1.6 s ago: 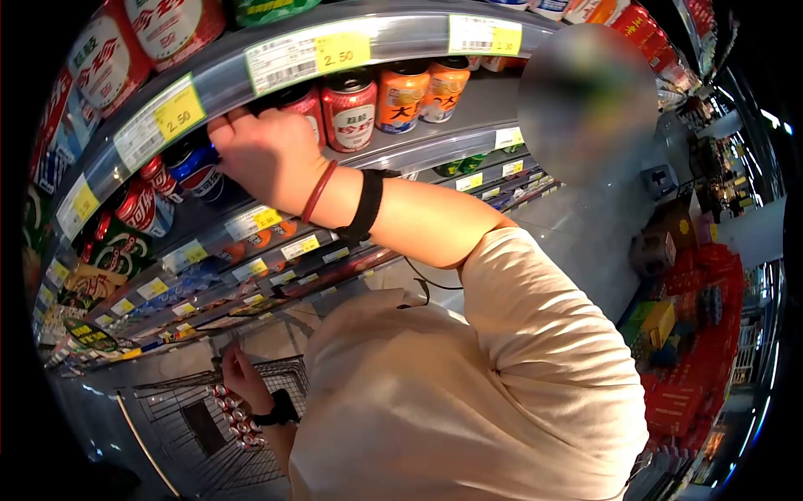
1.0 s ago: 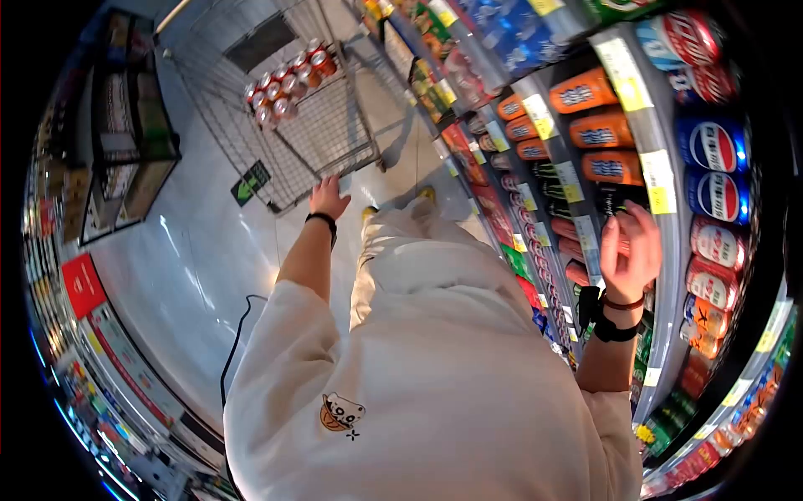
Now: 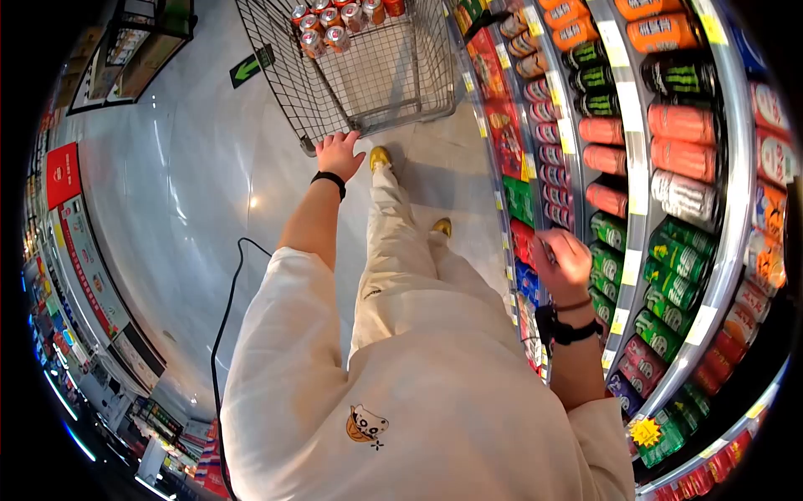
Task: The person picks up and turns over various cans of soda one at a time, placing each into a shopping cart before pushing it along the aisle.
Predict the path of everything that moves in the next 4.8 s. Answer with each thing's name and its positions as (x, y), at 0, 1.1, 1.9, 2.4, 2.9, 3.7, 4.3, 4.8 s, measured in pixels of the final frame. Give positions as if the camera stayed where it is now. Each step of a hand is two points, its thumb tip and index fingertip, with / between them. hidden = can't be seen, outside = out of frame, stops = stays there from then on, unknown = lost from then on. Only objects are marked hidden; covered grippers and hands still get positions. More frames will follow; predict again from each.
wire shopping cart: (354, 53) (423, 200) (382, 66) stops
white and orange soda can: (336, 39) (336, 39) (412, 180) (481, 263) (502, 365) (508, 353) (640, 333) (660, 351)
left hand: (361, 151)/(357, 132) (392, 266)/(380, 252) (422, 185)/(406, 176) (431, 390)/(430, 377) outside outside outside (630, 500)/(680, 488)
right hand: (540, 238)/(543, 236) (505, 258)/(526, 243) (407, 193)/(421, 175) (463, 380)/(521, 383) outside outside (590, 489)/(615, 468) (654, 469)/(679, 442)

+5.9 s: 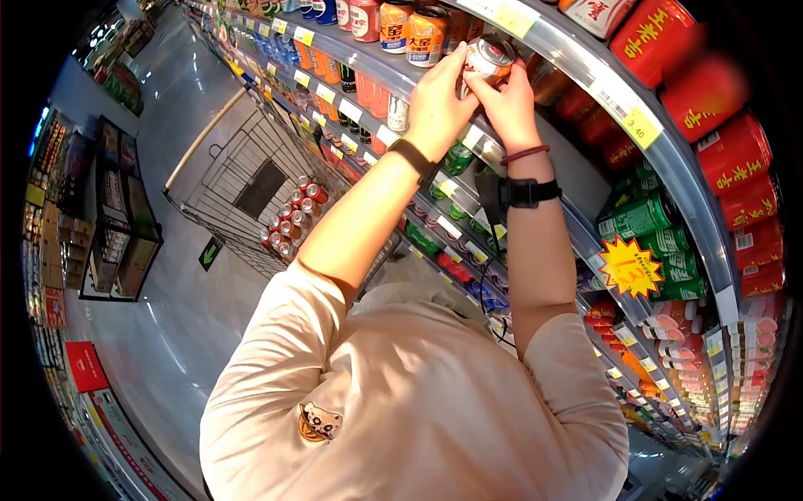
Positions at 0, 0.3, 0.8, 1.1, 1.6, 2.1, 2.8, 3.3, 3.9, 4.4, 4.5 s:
white and orange soda can: (487, 63) (467, 54) (459, 55) (442, 56) (466, 45) hidden hidden (468, 47) stops
white and orange soda can: (286, 250) (286, 250) (286, 250) (286, 250) (286, 250) (279, 244) (283, 245) (267, 210) (260, 212) (273, 213) (270, 215)
left hand: (479, 83)/(463, 42) (460, 79)/(444, 45) (367, 171)/(362, 157) (284, 263)/(279, 255) (266, 258)/(266, 252) (278, 236)/(274, 244) (287, 237)/(282, 241) (253, 240)/(243, 206) (258, 250)/(233, 194) (264, 266)/(220, 176) (266, 269)/(222, 177)
right hand: (464, 73)/(495, 51) (448, 60)/(478, 49) (448, 51)/(478, 37) (426, 60)/(473, 36) (455, 48)/(499, 23) (296, 238)/(294, 231) (294, 246)/(284, 233) (269, 224)/(278, 194) (280, 186)/(284, 168) (298, 185)/(281, 187) (294, 185)/(279, 189)

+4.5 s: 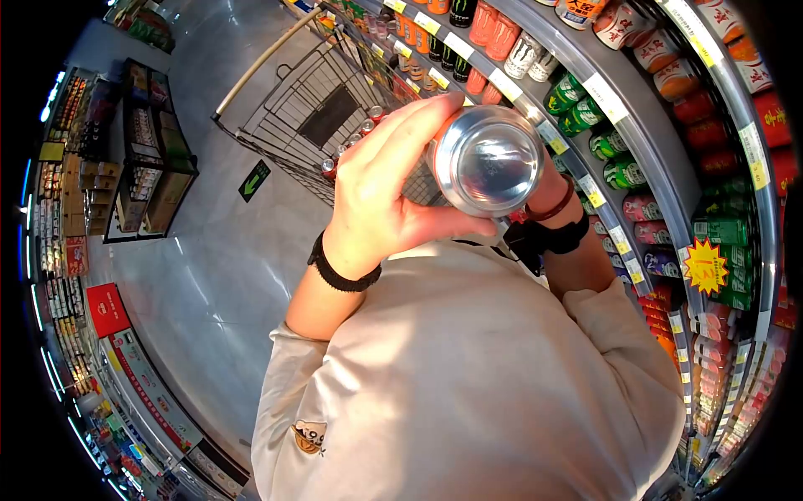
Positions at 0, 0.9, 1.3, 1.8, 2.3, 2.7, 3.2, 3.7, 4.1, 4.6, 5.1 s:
white and orange soda can: (486, 158) (501, 201) (521, 149) (664, 72) (650, 49) stops
white and orange soda can: (356, 161) (356, 161) (356, 161) (356, 161) (356, 161) (356, 161) (356, 161) (357, 156) (368, 162) (374, 121) (413, 130)
left hand: (490, 230)/(449, 92) (498, 266)/(502, 143) (517, 211)/(526, 109) (652, 80)/(661, 45) (648, 60)/(645, 43) (454, 79)/(459, 66) (353, 172)/(353, 174) (355, 153)/(344, 154) (369, 160)/(359, 157) (377, 154)/(362, 122) (419, 146)/(391, 84)
right hand: (483, 121)/(448, 121) (516, 150)/(486, 137) (552, 137)/(530, 101) (662, 84)/(693, 69) (640, 51)/(669, 39) (593, 70)/(621, 59) (379, 176)/(380, 173) (360, 167)/(359, 160) (365, 167)/(373, 158) (387, 139)/(389, 109) (410, 79)/(393, 80)

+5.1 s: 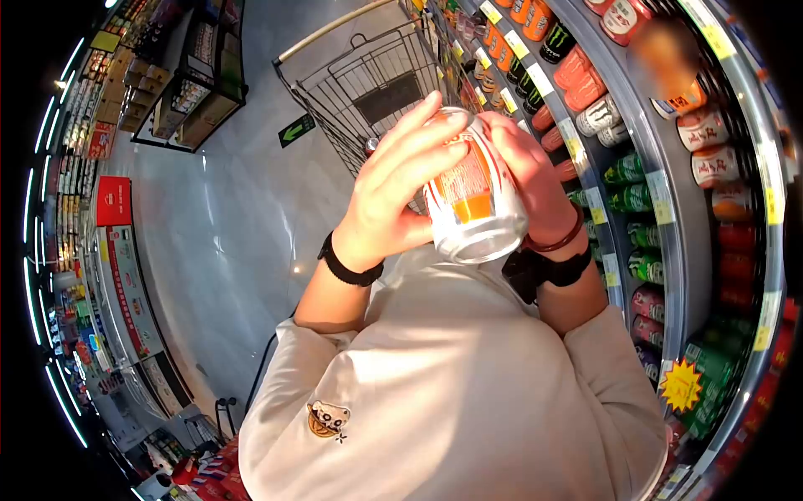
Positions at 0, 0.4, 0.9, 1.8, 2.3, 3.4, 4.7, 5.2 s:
white and orange soda can: (470, 188) (478, 207) (497, 196) (719, 218) (716, 218) (722, 207) stops
white and orange soda can: (387, 155) (387, 155) (387, 155) (387, 155) (387, 155) (387, 155) (408, 158) (492, 156)
left hand: (470, 204)/(467, 141) (472, 213)/(476, 142) (486, 205)/(510, 145) (699, 227)/(718, 200) (693, 224)/(712, 216) (424, 149)/(428, 160) (399, 154)/(398, 155) (482, 202)/(479, 141)
right hand: (487, 130)/(468, 121) (513, 137)/(489, 173) (541, 150)/(505, 163) (705, 224)/(739, 217) (717, 224)/(730, 223) (473, 153)/(475, 143) (415, 166)/(405, 152) (495, 162)/(497, 131)

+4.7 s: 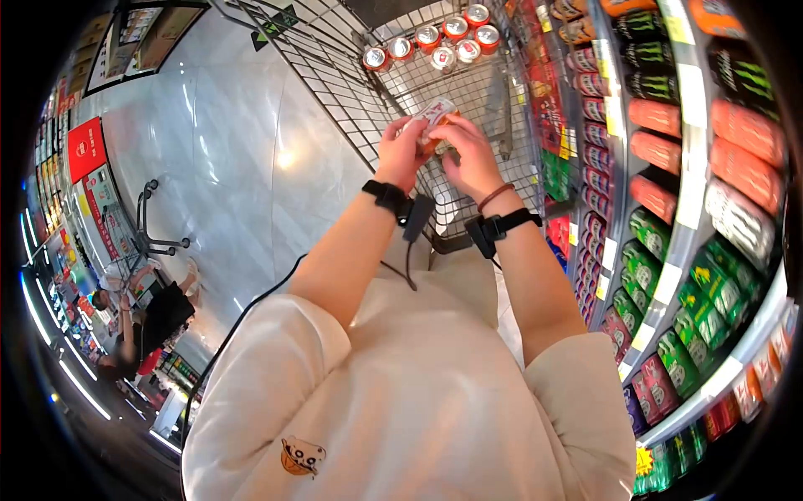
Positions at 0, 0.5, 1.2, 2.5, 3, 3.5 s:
white and orange soda can: (434, 127) (627, 389) outside (690, 479) hidden hidden
left hand: (420, 119)/(417, 115) (568, 436)/(626, 421) (602, 498)/outside unknown
right hand: (447, 149)/(433, 127) (621, 364)/(658, 310) outside/(652, 499) (678, 465)/(714, 458) unknown

